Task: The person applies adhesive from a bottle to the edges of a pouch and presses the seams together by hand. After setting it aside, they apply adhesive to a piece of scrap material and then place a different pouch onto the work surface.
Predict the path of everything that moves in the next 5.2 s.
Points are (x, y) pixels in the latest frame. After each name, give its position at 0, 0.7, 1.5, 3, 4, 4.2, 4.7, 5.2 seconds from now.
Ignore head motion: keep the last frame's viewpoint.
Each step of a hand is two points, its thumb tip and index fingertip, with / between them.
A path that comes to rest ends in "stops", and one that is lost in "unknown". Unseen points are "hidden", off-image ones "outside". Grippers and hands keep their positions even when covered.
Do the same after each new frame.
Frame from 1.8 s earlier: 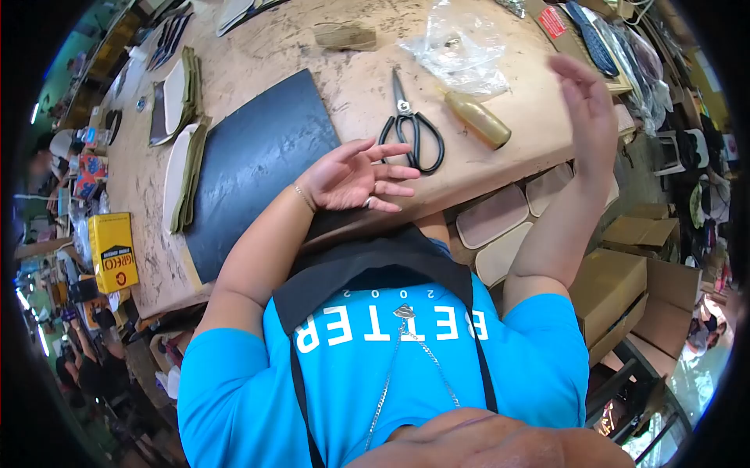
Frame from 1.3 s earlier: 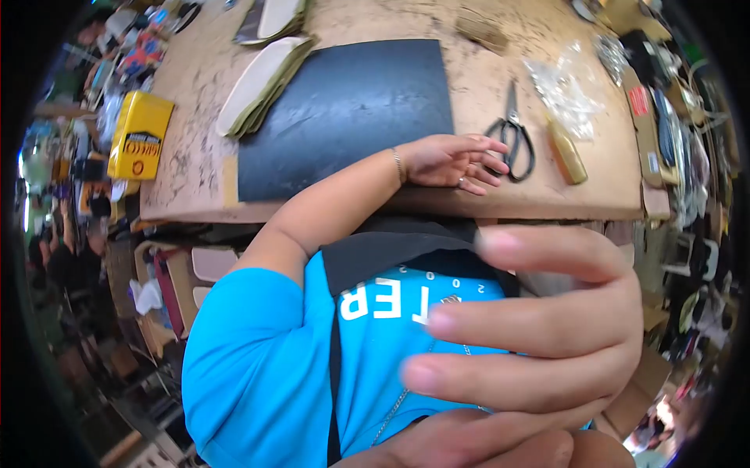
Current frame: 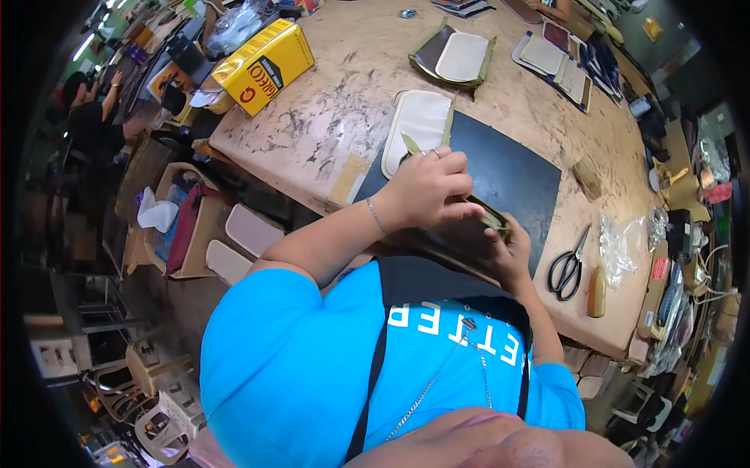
cream pouch with olive zipper trim: (469, 211) (536, 195) (484, 213) (490, 194) (487, 189) stops
cream pouch with olive zipper trim: (418, 124) (404, 117) (343, 106) stops
left hand: (474, 211)/(456, 195) (430, 172)/(430, 152) (507, 252)/(510, 240) (488, 244)/(491, 230) (478, 244)/(488, 234) stops
right hand: (484, 226)/(486, 219) (564, 226)/(572, 218) (513, 256)/(523, 244) (502, 250)/(515, 239) (492, 241)/(505, 224) stops

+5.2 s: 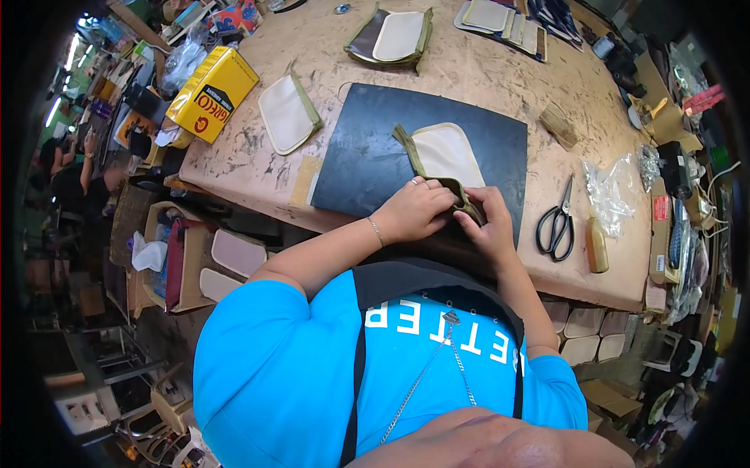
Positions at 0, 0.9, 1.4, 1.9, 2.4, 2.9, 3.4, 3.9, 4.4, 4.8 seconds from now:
cream pouch with olive zipper trim: (445, 159) (446, 158) (446, 159) (447, 158) (447, 159) (444, 160) (447, 160) (453, 171) (456, 173) (458, 174)
left hand: (443, 218)/(451, 206) (445, 217)/(451, 205) (443, 217)/(451, 205) (446, 217)/(452, 205) (444, 217)/(453, 204) (443, 218)/(452, 204) (444, 219)/(448, 206) (441, 222)/(446, 207) (441, 222)/(448, 207) (459, 223)/(452, 208)

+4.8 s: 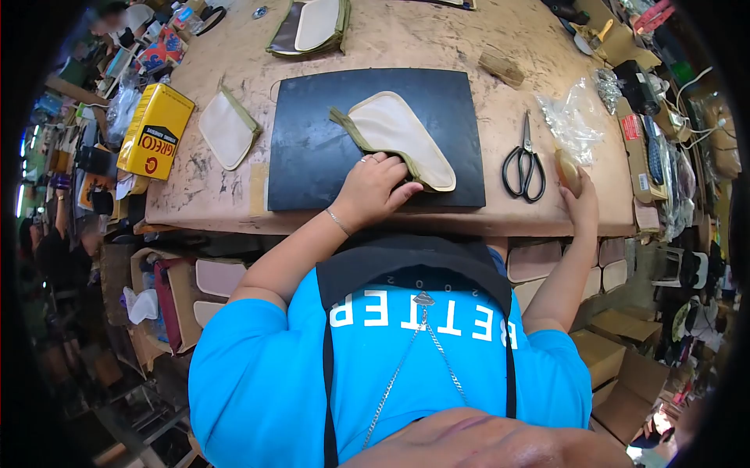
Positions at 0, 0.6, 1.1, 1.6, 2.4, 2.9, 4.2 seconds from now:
cream pouch with olive zipper trim: (401, 139) (408, 124) (417, 157) (433, 172) (431, 186) (436, 171) (413, 127)
glue squeeze bottle with yellow nozzle: (568, 172) (582, 83) (535, 120) (530, 134) (534, 167) (522, 183) (468, 227)
left hand: (414, 188)/(404, 175) (361, 127)/(386, 113) (404, 219)/(421, 153) (423, 248)/(428, 171) (389, 184)/(438, 138) (369, 158)/(436, 127) (304, 75)/(398, 65)
right hand: (564, 189)/(579, 167) (609, 127)/(630, 87) (588, 121)/(599, 40) (563, 114)/(570, 46) (563, 154)/(592, 77) (545, 155)/(565, 84) (494, 174)/(514, 111)

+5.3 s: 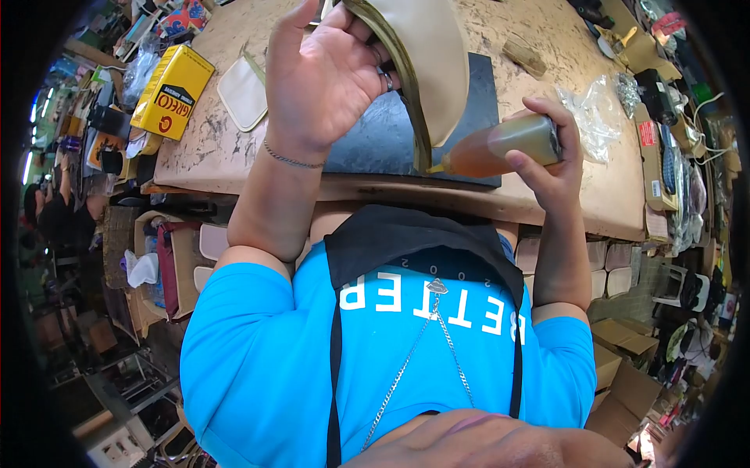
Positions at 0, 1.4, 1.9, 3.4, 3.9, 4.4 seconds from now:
cream pouch with olive zipper trim: (424, 68) (431, 114) (431, 111) (470, 108) (480, 121) (480, 124)
glue squeeze bottle with yellow nozzle: (502, 147) (564, 112) (557, 107) (607, 101) (600, 107) (584, 114)
left hand: (293, 3)/outside (404, 111)/(400, 107) (408, 111)/(402, 106) (444, 130)/(457, 114) (452, 139)/(467, 126) (450, 137)/(464, 126)
right hand: (504, 155)/(525, 102) (589, 104)/(596, 83) (569, 100)/(587, 74) (631, 117)/(648, 101) (620, 117)/(642, 109) (601, 117)/(625, 106)

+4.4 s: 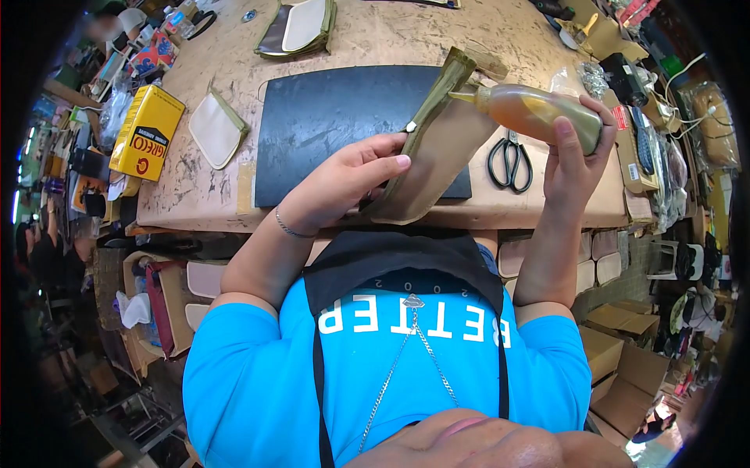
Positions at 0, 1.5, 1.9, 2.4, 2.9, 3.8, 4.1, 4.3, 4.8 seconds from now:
cream pouch with olive zipper trim: (436, 143) (439, 139) (426, 131) (414, 126) (426, 140) (408, 124) (416, 125) (414, 120) (334, 39)
glue squeeze bottle with yellow nozzle: (541, 116) (487, 161) (478, 179) (463, 206) (564, 84) (533, 70) (539, 60) (547, 63) (567, 65)
left hand: (405, 161)/(422, 146) (376, 163)/(413, 129) (372, 143)/(406, 116) (361, 130)/(398, 111) (359, 145)/(380, 147) (361, 132)/(379, 130) (363, 130)/(380, 128) (366, 126)/(384, 124) (358, 114)/(346, 73)
right hand: (559, 116)/(585, 100) (502, 160)/(523, 123) (488, 179)/(516, 139) (464, 217)/(491, 164) (611, 86)/(612, 43) (563, 75)/(570, 25) (575, 63)/(585, 22) (582, 72)/(590, 27) (611, 76)/(608, 54)

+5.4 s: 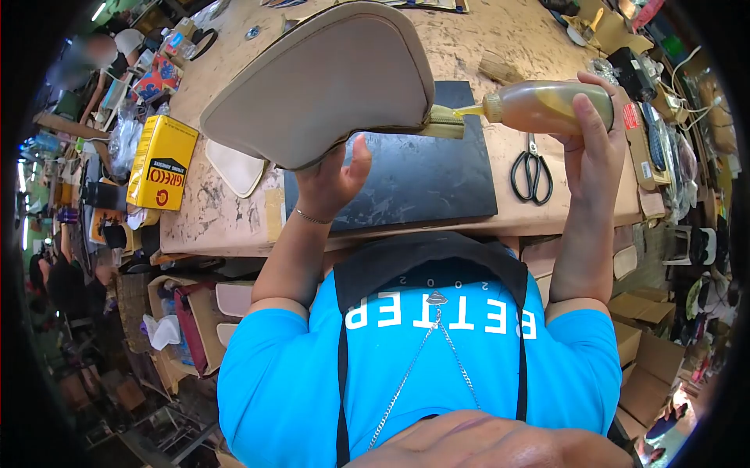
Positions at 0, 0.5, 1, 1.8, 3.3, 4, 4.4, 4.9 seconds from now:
cream pouch with olive zipper trim: (326, 88) (318, 77) (323, 74) (326, 69) (621, 234) (626, 209) (630, 200) (631, 198)
glue squeeze bottle with yellow nozzle: (548, 108) (550, 111) (549, 127) (542, 116) (501, 138) stops
left hand: (357, 141)/(349, 110) (353, 137)/(341, 104) (356, 134)/(342, 103) (358, 133)/(343, 101) (543, 192)/(543, 201) (509, 152)/(526, 168) (507, 158)/(523, 169) (316, 111)/(303, 93)
right hand: (583, 96)/(581, 73) (587, 98)/(580, 71) (577, 124)/(589, 85) (563, 112)/(580, 82) (622, 213)/(617, 211) (594, 204)/(606, 198) (599, 196)/(609, 186) (542, 172)/(554, 149)

